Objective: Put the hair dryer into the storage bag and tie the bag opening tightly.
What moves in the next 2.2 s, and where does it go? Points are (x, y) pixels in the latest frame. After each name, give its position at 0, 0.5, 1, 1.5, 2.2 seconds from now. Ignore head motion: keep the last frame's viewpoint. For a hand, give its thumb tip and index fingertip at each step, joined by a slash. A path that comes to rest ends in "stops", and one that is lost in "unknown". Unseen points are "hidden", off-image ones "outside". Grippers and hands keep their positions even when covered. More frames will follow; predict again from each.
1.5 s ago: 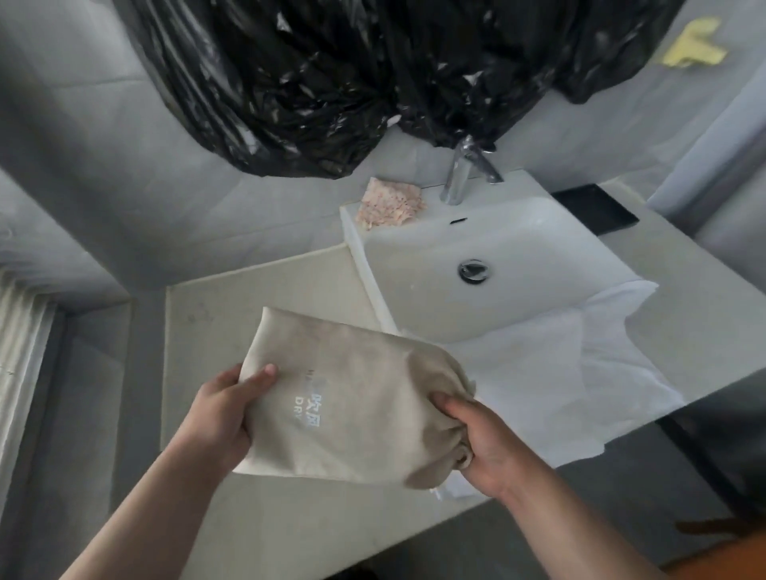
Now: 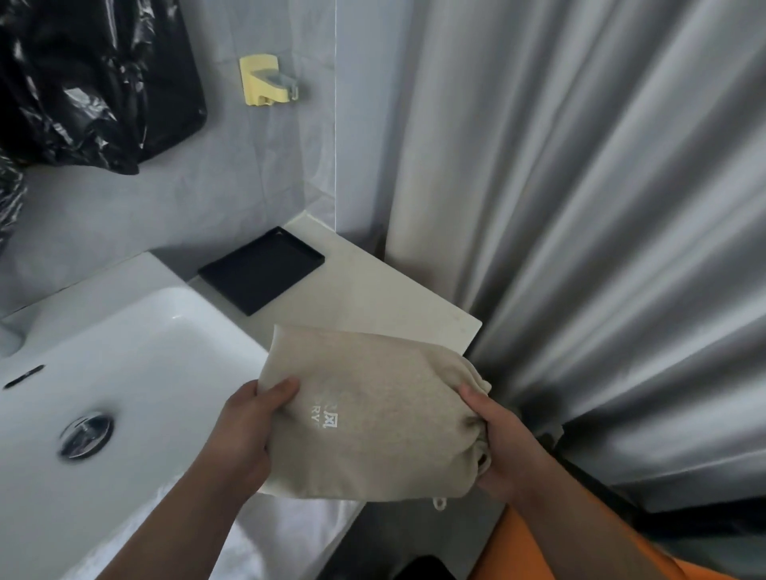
beige drawstring storage bag: (373, 415) (399, 306) (393, 265) (317, 251) (265, 259)
left hand: (299, 377)/(301, 382) (341, 292)/(337, 300) (343, 271)/(339, 279) (268, 260)/(269, 266) (223, 267)/(222, 273)
right hand: (459, 384)/(429, 389) (452, 266)/(433, 277) (423, 220)/(408, 238) (346, 215)/(338, 220) (286, 223)/(286, 228)

